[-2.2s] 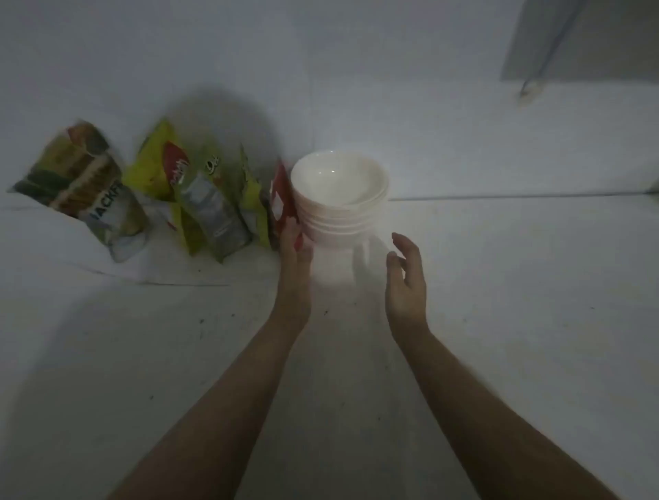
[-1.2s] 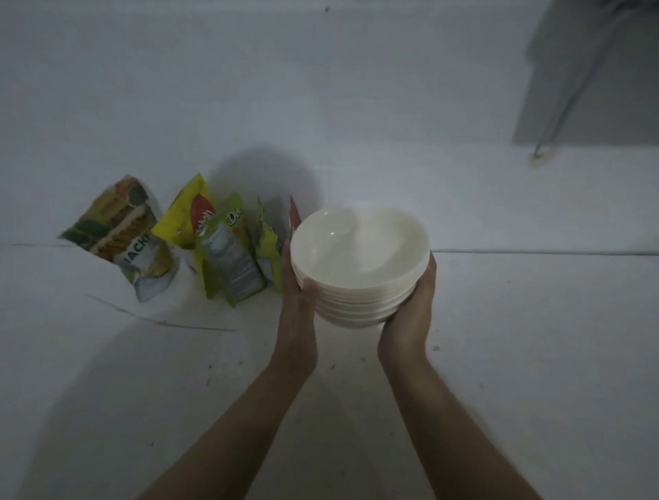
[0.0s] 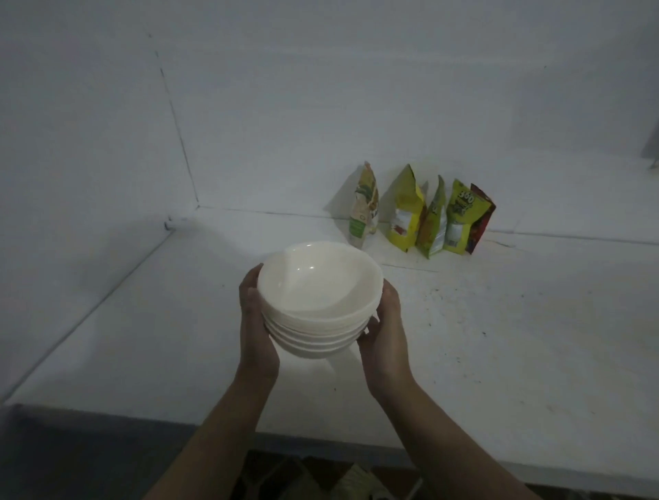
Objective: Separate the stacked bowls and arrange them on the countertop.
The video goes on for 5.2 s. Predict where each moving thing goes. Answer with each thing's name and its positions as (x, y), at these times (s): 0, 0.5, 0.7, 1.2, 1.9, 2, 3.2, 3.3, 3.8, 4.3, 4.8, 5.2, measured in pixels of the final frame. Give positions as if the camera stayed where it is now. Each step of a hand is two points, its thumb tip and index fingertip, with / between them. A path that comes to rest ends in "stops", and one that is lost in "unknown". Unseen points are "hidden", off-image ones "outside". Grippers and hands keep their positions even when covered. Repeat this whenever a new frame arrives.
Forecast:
shallow white bowl: (320, 281) (290, 312) (289, 307) (282, 302) (294, 251) (307, 241) (637, 259) (634, 270) (616, 287) stops
shallow white bowl: hidden hidden hidden hidden hidden hidden (552, 271) (552, 276) (547, 283) (521, 278) (523, 257) (509, 276)
shallow white bowl: hidden hidden hidden hidden hidden hidden hidden hidden hidden hidden (494, 273) (478, 281)
left hand: (252, 283)/(264, 266) (227, 303)/(246, 288) (221, 299)/(243, 288) (215, 306)/(240, 297) (230, 267)/(225, 253) (239, 247)/(239, 241) (533, 254)/(532, 255) (535, 259)/(533, 259) (536, 264)/(526, 264) (507, 267)/(500, 263) (455, 268)/(441, 269) (436, 279)/(431, 276)
right hand: (380, 287)/(364, 273) (322, 308)/(329, 291) (323, 323)/(320, 300) (324, 295)/(323, 272) (344, 254)/(338, 216) (358, 248)/(353, 208) outside outside outside (565, 281)/(554, 272) (564, 271)/(566, 254) (544, 286)/(546, 284)

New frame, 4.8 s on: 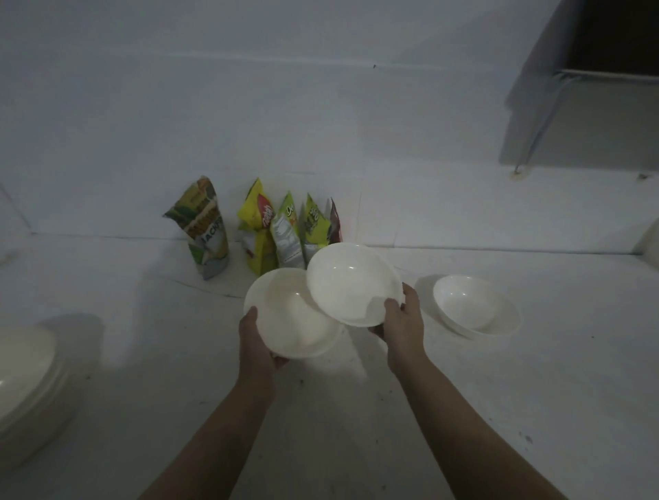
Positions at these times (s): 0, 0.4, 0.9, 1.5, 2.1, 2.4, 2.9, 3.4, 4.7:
shallow white bowl: (354, 285) (352, 304) stops
shallow white bowl: (291, 313) (269, 325) (260, 327) (160, 292) (217, 301) (202, 304) (180, 301) stops
shallow white bowl: hidden hidden hidden (75, 281) (44, 269) (30, 270) (13, 273) (82, 295) (65, 302)
deep white bowl: (23, 376) (23, 376) (23, 376) (23, 376) (23, 376) (23, 376) outside (55, 390) (60, 387)
left hand: (254, 307)/(255, 305) (228, 323)/(237, 316) (213, 326)/(222, 316) (75, 298)/(77, 286) outside/(7, 260) outside outside (28, 290)/(53, 301) (38, 320)/(22, 312)
right hand: (388, 302)/(394, 280) (377, 318)/(390, 312) (307, 325)/(309, 307) (213, 281)/(218, 293) (220, 322)/(244, 318) (205, 324)/(212, 336) (44, 376)/(59, 348) (113, 377)/(100, 352) (111, 375)/(109, 346)

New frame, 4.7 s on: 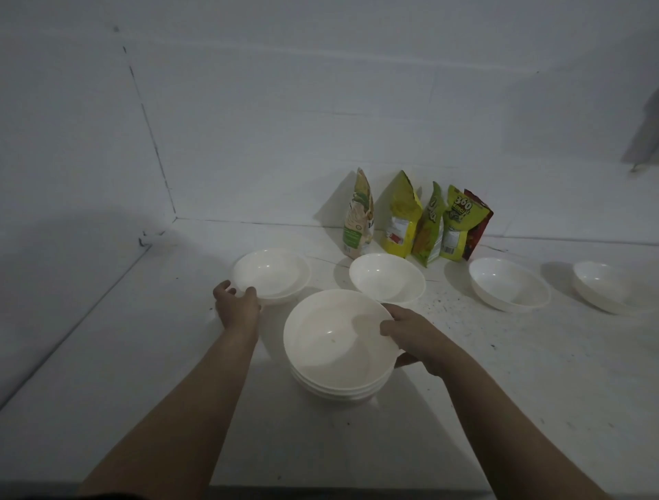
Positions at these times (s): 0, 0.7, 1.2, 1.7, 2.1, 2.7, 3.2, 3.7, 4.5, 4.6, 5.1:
deep white bowl: (341, 339) (391, 328) (421, 341) (418, 338) (443, 316) (446, 296) (546, 277) (577, 286) (596, 287) (596, 291) (606, 330)
deep white bowl: hidden (370, 337) (412, 348) (404, 342) (413, 313) (415, 290) (521, 280) (580, 278) (505, 324) (503, 327) (513, 331)
deep white bowl: hidden (351, 344) (390, 355) (373, 354) (350, 328) (334, 349) stops
left hand: (253, 290)/(230, 283) (338, 310)/(339, 298) (406, 309)/(387, 277) (390, 307)/(386, 272) (310, 314)/(318, 292) (373, 296)/(374, 264) (530, 300)/(514, 248) (578, 326)/(565, 266) (454, 298)/(447, 298) (449, 302)/(444, 303) (483, 322)/(449, 305)
right hand: (382, 330)/(364, 308) (423, 341)/(427, 326) (411, 287)/(384, 297) (407, 292)/(389, 306) (445, 278)/(430, 282) (435, 273)/(429, 271) (540, 260)/(488, 267) (576, 287)/(559, 314) (616, 284)/(604, 299) (618, 291)/(616, 312) (616, 347)/(611, 356)

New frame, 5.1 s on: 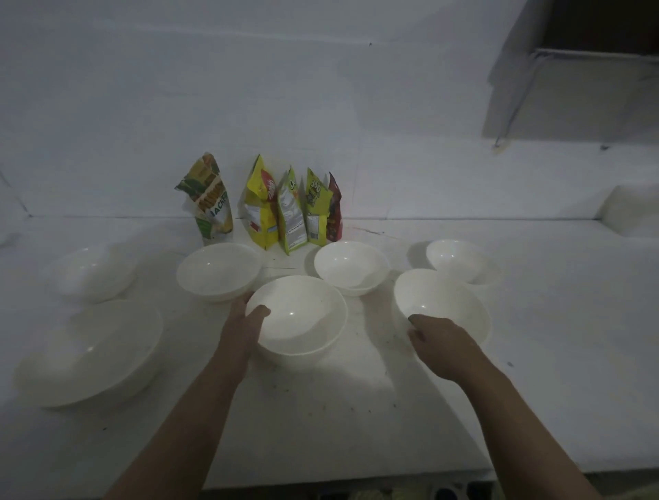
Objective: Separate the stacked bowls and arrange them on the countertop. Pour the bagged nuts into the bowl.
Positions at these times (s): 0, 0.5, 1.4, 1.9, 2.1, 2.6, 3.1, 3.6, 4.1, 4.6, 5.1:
deep white bowl: (297, 318) (296, 317) (310, 318) stops
tan and green snack pouch: (208, 198) (208, 198) (208, 198) (207, 209) (218, 209) (178, 173) (68, 166) outside outside outside (8, 326)
left hand: (268, 310)/(260, 294) (273, 311)/(257, 295) (185, 239)/(190, 228) (85, 185)/(101, 184) (78, 181)/(91, 180) (101, 191)/(111, 187) outside outside outside outside outside
right hand: (413, 326)/(414, 335) (417, 327)/(416, 338) (271, 206)/(271, 215) (170, 144)/(198, 157) (185, 176)/(211, 183) (153, 155)/(161, 165) outside outside outside outside outside

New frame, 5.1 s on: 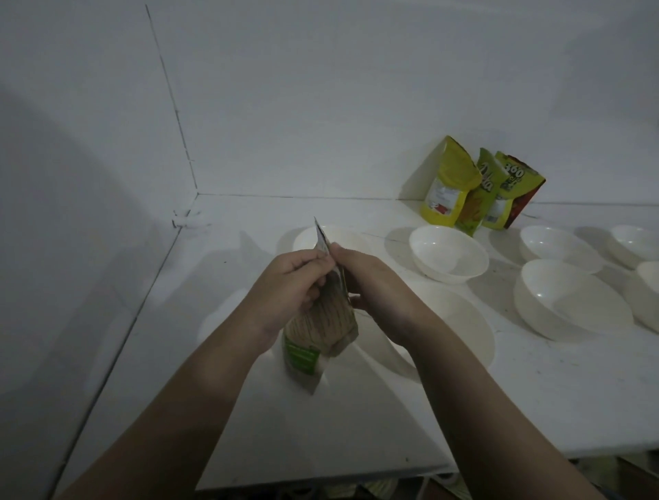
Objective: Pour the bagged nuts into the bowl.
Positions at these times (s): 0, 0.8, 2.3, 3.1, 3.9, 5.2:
tan and green snack pouch: (321, 307) (306, 288) (316, 256) (303, 210) (281, 206) (272, 199)
left hand: (330, 257)/(336, 277) (289, 246)/(280, 274) (272, 271)/(289, 259) (243, 211)/(256, 213) (215, 181)/(226, 190) (206, 171)/(215, 179)
right hand: (334, 244)/(317, 270) (339, 243)/(349, 268) (367, 235)/(383, 257) (335, 156)/(346, 183) (339, 173)/(333, 180) (334, 180)/(334, 187)

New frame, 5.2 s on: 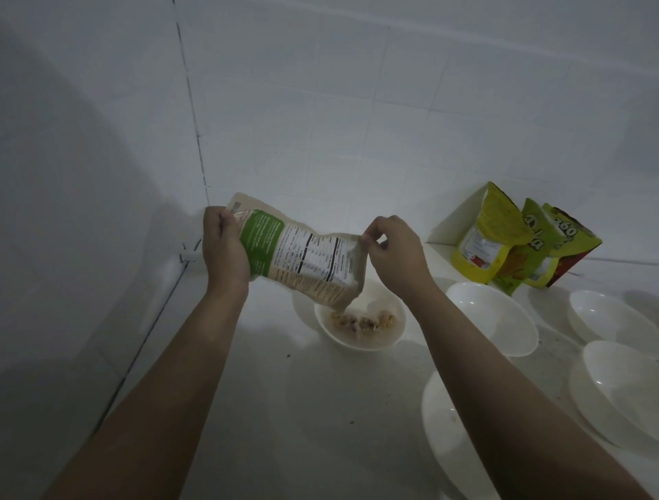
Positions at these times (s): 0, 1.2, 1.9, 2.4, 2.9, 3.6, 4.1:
tan and green snack pouch: (298, 253) (285, 255) (342, 264) (450, 271) (483, 277) (486, 281) (491, 273)
left hand: (224, 213)/(234, 224) (207, 221)/(216, 231) (258, 243)/(271, 251) (374, 239)/(384, 249) (421, 248)/(436, 258) (436, 241)/(449, 253) (446, 234)/(457, 247)
right hand: (370, 232)/(368, 240) (355, 226)/(353, 236) (422, 214)/(413, 219) (541, 233)/(528, 236) (542, 264)/(533, 266) (531, 271)/(530, 277) (536, 266)/(531, 272)

